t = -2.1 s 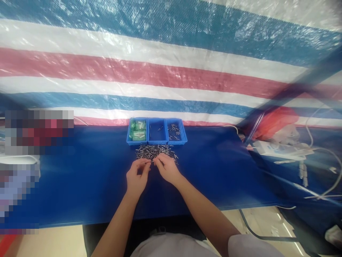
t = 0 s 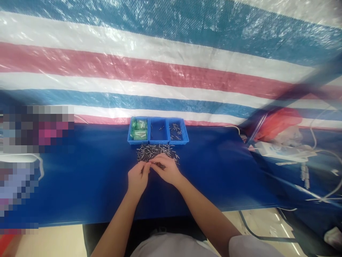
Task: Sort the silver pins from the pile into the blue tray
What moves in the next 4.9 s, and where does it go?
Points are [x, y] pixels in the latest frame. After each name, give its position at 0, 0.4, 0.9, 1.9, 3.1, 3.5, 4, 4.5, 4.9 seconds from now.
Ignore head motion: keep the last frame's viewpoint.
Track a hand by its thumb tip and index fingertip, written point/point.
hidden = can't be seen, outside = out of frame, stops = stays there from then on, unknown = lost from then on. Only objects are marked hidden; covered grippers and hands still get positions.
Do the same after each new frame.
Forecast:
left hand: [148, 164]/[149, 169] [151, 165]/[151, 161] stops
right hand: [152, 165]/[149, 162] [155, 161]/[153, 160] [156, 159]/[157, 158] [156, 159]/[156, 169] [155, 162]/[155, 168] [154, 162]/[152, 163] [154, 161]/[153, 165] [155, 160]/[155, 165] [157, 157]/[159, 167]

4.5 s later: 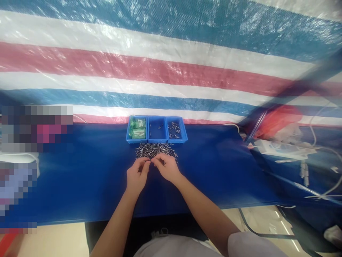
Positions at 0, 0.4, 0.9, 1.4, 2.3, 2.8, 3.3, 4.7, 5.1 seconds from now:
right hand: [153, 158]/[153, 164] [155, 155]/[157, 165] [156, 155]/[158, 162] [153, 158]/[153, 158] [158, 156]/[155, 152] [157, 155]/[155, 152] [163, 149]/[160, 147] [155, 155]/[156, 155] [153, 158]/[154, 157]

